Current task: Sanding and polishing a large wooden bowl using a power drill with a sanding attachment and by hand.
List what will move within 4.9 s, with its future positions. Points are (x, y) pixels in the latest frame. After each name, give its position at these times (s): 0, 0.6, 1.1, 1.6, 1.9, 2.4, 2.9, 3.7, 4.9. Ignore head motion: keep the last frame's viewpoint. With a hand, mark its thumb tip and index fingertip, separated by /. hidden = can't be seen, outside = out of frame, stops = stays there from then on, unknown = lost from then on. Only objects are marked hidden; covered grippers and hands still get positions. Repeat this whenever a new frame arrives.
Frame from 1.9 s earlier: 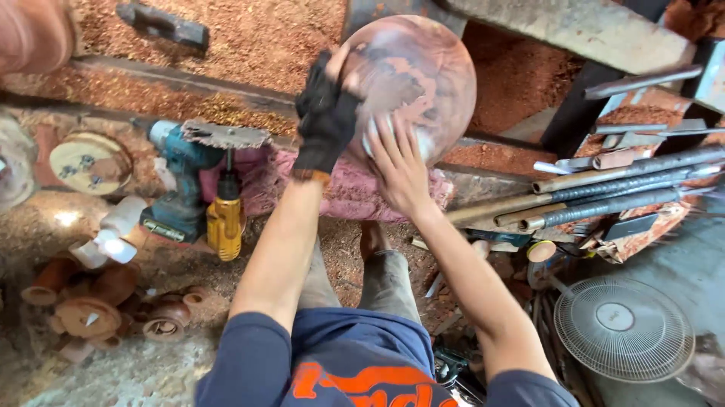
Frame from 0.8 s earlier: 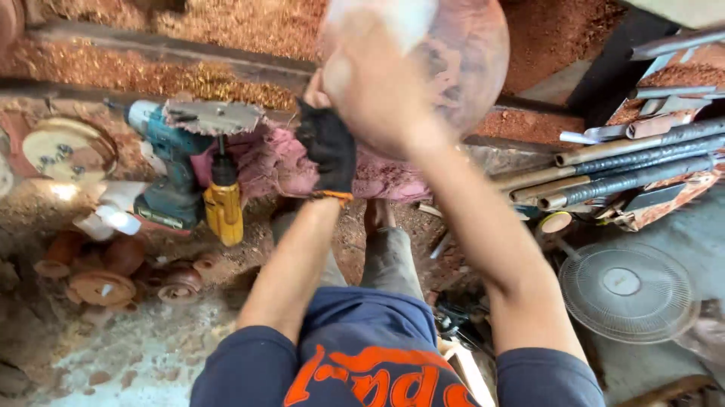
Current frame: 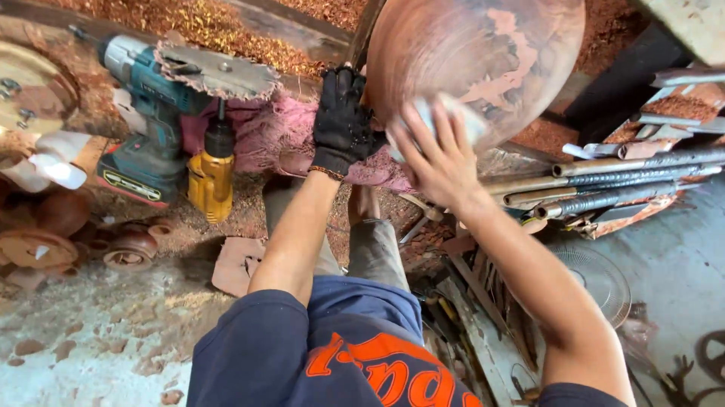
white-backed piece of sandpaper: (437, 124) (427, 108) (480, 75) (520, 96) (499, 119) (476, 103) (455, 89) (463, 72) (538, 63)
left hand: (388, 136)/(361, 79) (386, 132)/(364, 73) (372, 120)/(346, 78) (359, 130)/(339, 81) (357, 117)/(339, 79) (363, 123)/(348, 82) (367, 118)/(344, 77) (371, 116)/(351, 79) (378, 128)/(355, 77)
right hand: (410, 150)/(408, 117) (409, 151)/(392, 125) (426, 122)/(425, 86) (446, 105)/(453, 83) (451, 132)/(458, 104) (461, 109)/(455, 98) (426, 109)/(433, 99) (435, 99)/(434, 77) (473, 105)/(473, 82)

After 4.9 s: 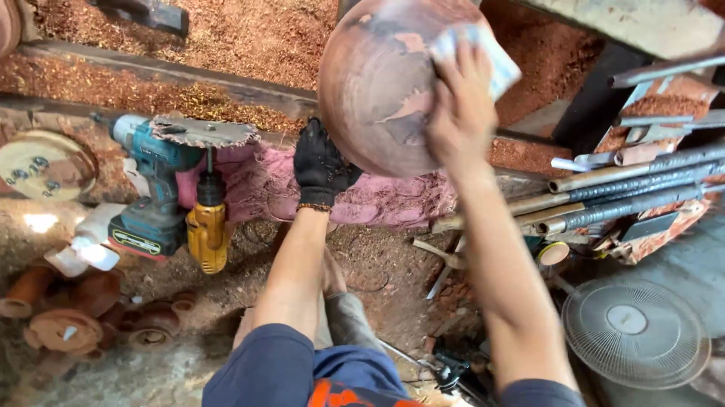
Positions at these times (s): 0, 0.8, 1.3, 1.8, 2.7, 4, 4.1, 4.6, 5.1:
white-backed piece of sandpaper: (476, 59) (485, 62) (420, 131) (412, 115) (356, 116) (466, 27) (354, 26) (350, 23) (323, 66)
left hand: (364, 156)/(335, 116) (360, 145)/(339, 111) (352, 142)/(333, 112) (355, 139)/(333, 112) (348, 144)/(319, 113) (352, 138)/(329, 109) (349, 135)/(329, 108) (356, 139)/(332, 109) (350, 135)/(324, 108)
right hand: (433, 108)/(427, 89) (428, 99)/(439, 71) (413, 128)/(424, 101) (392, 141)/(387, 115) (364, 167)/(344, 143) (416, 47)/(417, 14) (369, 75)/(358, 48) (357, 49)/(346, 27) (459, 116)/(465, 95)

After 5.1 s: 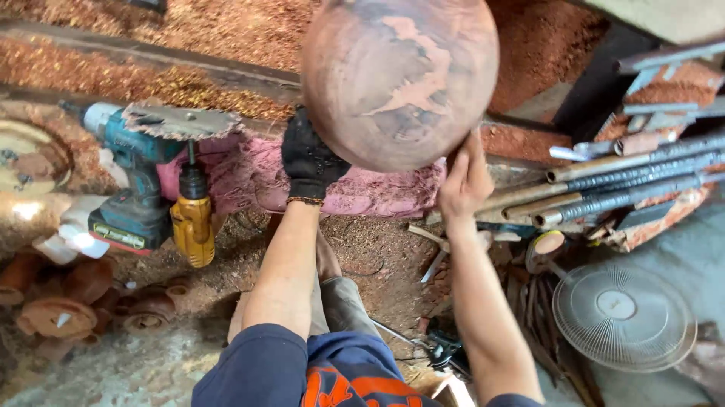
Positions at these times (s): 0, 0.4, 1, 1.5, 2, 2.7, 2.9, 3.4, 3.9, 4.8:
white-backed piece of sandpaper: (327, 64) (306, 94) (409, 11) (392, 86) outside outside (469, 53) (461, 4) outside (430, 106)
left hand: (353, 134)/(325, 104) (354, 139)/(321, 107) (349, 145)/(325, 107) (349, 145)/(326, 103) (348, 150)/(323, 106) (346, 142)/(325, 106) (345, 140)/(324, 106) (351, 134)/(334, 108) (355, 118)/(348, 101) (348, 114)/(344, 100)
right hand: (476, 124)/(484, 101) (323, 112)/(311, 79) (341, 52)/(337, 19) (355, 84)/(346, 45) (362, 53)/(356, 4) (369, 58)/(364, 3) (426, 90)/(413, 51) (433, 85)/(416, 47) (426, 62)/(401, 27) (451, 120)/(435, 94)

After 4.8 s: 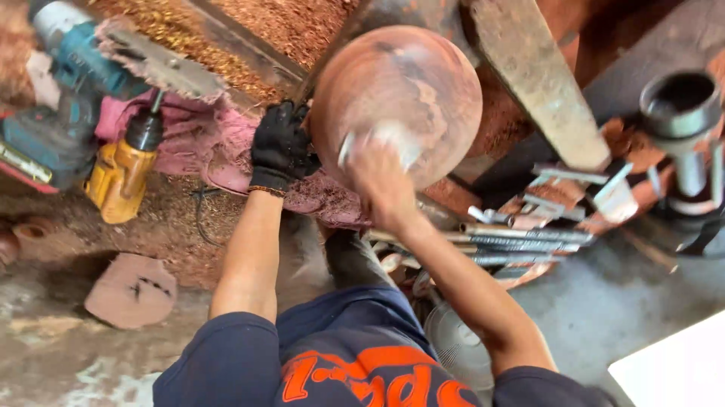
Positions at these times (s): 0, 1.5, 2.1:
white-backed piece of sandpaper: (381, 147) (482, 307) hidden
left hand: (306, 124)/(307, 109) (423, 194)/(431, 165) (416, 193)/(428, 168)
right hand: (393, 165)/(387, 140) (489, 311)/(495, 309) (495, 283)/(485, 284)

